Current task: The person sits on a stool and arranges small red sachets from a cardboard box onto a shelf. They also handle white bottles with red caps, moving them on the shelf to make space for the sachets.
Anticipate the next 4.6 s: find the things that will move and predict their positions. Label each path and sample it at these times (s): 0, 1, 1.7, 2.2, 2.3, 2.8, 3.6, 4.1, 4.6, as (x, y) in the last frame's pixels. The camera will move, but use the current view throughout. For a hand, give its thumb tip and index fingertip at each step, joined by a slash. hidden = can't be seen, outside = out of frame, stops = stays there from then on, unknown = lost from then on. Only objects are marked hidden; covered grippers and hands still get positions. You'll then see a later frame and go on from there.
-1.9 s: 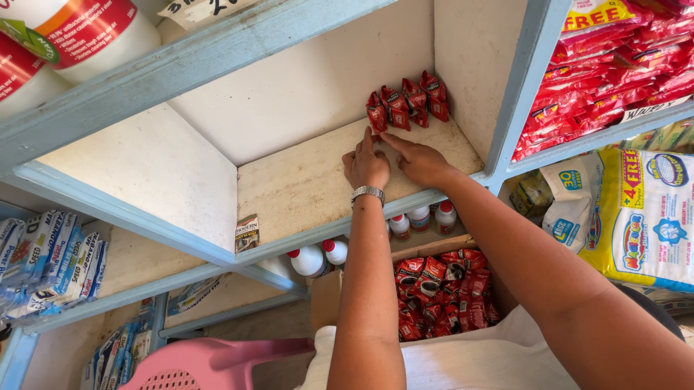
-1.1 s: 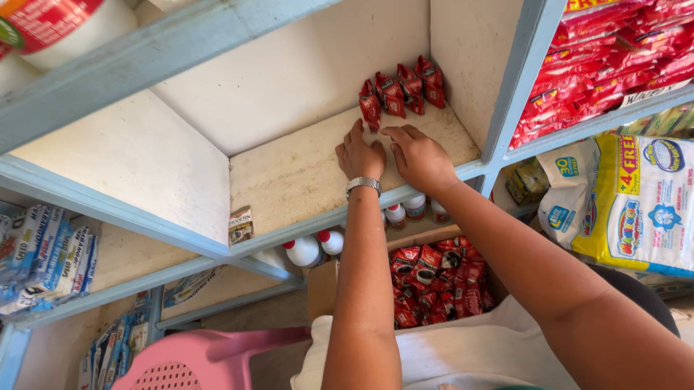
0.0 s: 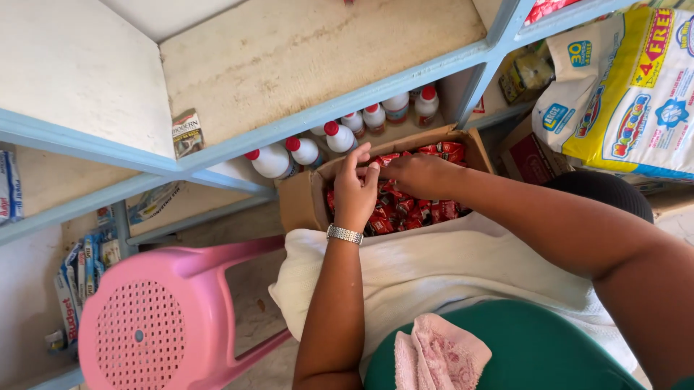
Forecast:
red coffee sachet: hidden (397, 176) (402, 162) (398, 158) (398, 160) (408, 158) (403, 138) (378, 118) (338, 68)
left hand: (377, 164)/(369, 145) (397, 191)/(392, 172) (387, 159)/(382, 158) (373, 152)/(374, 154) (373, 153)/(374, 155) (376, 160)/(379, 159) (381, 167)/(377, 142) (382, 159)/(370, 144) (360, 106)/(334, 96)
right hand: (400, 192)/(381, 174) (415, 168)/(407, 169) (410, 146)/(405, 139) (417, 138)/(410, 138) (415, 134)/(408, 137) (431, 135)/(423, 134) (439, 118)/(425, 95) (404, 134)/(391, 85) (362, 91)/(349, 41)

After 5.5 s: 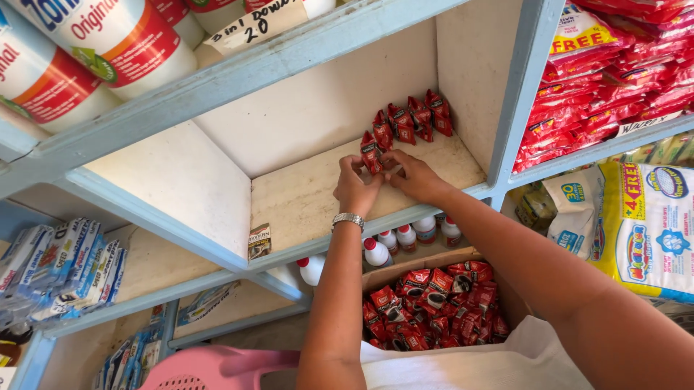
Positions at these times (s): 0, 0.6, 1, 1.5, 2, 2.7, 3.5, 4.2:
red coffee sachet: (371, 153) (367, 143) (363, 138) (362, 137) (363, 139) (366, 140) (374, 144) (374, 144)
left hand: (383, 172)/(359, 159) (377, 155)/(362, 146) (375, 153)/(360, 143) (367, 153)/(360, 142) (370, 154)/(361, 140) (379, 167)/(361, 139) (389, 166)/(347, 149) (396, 242)/(393, 229)
right hand: (387, 177)/(382, 157) (393, 175)/(380, 158) (391, 183)/(379, 161) (390, 184)/(373, 159) (393, 176)/(387, 158) (396, 177)/(393, 146) (403, 177)/(394, 155) (403, 226)/(391, 202)

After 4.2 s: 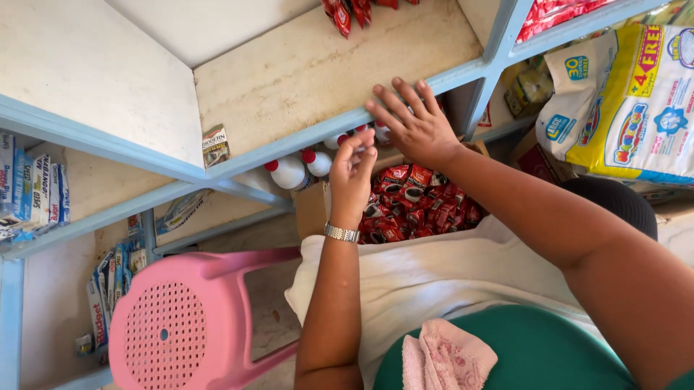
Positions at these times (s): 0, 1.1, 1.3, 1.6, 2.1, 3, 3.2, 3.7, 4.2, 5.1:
red coffee sachet: hidden hidden hidden hidden (417, 196) (422, 175) (412, 162) (413, 153) (393, 140) (357, 111)
left hand: (374, 149)/(371, 134) (403, 232)/(401, 228) (405, 241)/(401, 218) (415, 236)/(406, 212) (408, 210)/(401, 203) (397, 178)/(396, 175) (392, 170)/(390, 167) (392, 170)/(391, 167) (372, 161)/(363, 152) (380, 151)/(332, 123)
right hand: (383, 130)/(368, 101) (438, 224)/(436, 221) (440, 215)/(435, 213) (431, 201)/(424, 198) (421, 183)/(416, 182) (439, 150)/(437, 151) (442, 146)/(422, 128) (447, 134)/(425, 115) (432, 131)/(425, 124) (385, 133)/(384, 107)

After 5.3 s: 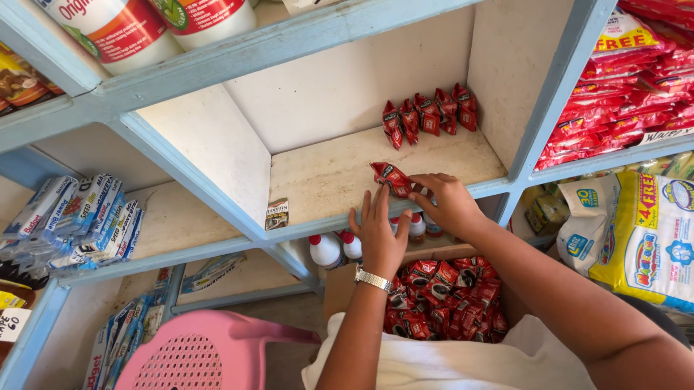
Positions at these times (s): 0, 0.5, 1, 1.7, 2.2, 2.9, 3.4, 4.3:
red coffee sachet: (393, 180) (382, 156) (377, 136) (377, 126) (377, 125) (382, 130) stops
left hand: (410, 212)/(385, 186) (390, 185)/(369, 159) (388, 165)/(368, 141) (389, 148)/(367, 124) (385, 151)/(365, 123) (393, 155)/(356, 122) (402, 188)/(403, 160) (406, 238)/(408, 225)
right hand: (412, 197)/(413, 178) (400, 179)/(390, 163) (394, 165)/(383, 142) (396, 165)/(390, 136) (398, 162)/(392, 139) (400, 161)/(400, 149) (409, 161)/(408, 153) (443, 285)/(417, 270)

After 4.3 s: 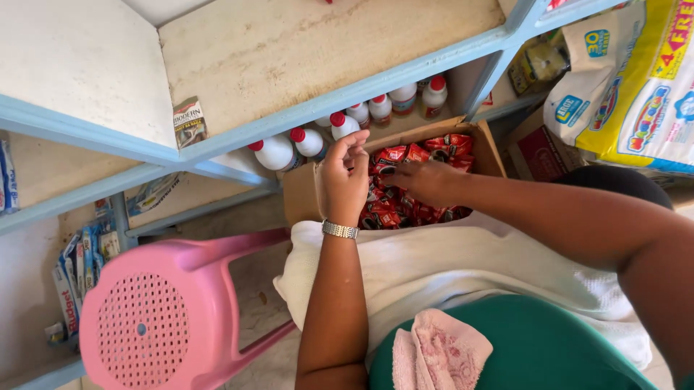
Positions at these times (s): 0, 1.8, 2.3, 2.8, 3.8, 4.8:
white towel: (439, 263) (461, 251) (469, 249) (481, 244) (462, 263) (453, 254)
left hand: (363, 150)/(363, 133) (314, 263)/(306, 243) (291, 320)/(283, 311) (303, 268)/(292, 260) (313, 254)/(302, 235) (373, 197)/(383, 192)
right hand: (412, 194)/(381, 181) (611, 266)/(622, 243) unknown

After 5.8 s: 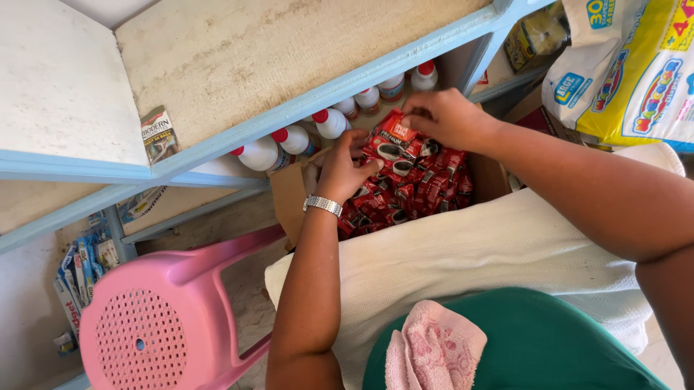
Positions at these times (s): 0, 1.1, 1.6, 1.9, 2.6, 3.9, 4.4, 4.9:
red coffee sachet: (390, 141) (382, 125) (382, 127) (361, 131) (267, 79) (250, 0) outside outside
left hand: (383, 160)/(369, 134) (350, 147)/(350, 144) (348, 140)/(348, 139) (324, 136)/(316, 127) (316, 138)/(285, 106) (287, 52)/(251, 7) (280, 12)/outside (271, 5)/outside
right hand: (405, 123)/(408, 116) (425, 109)/(417, 101) (420, 114)/(419, 112) (412, 137)/(404, 128) (312, 86)/(308, 71) (300, 50)/(280, 11) (302, 50)/outside (304, 50)/outside

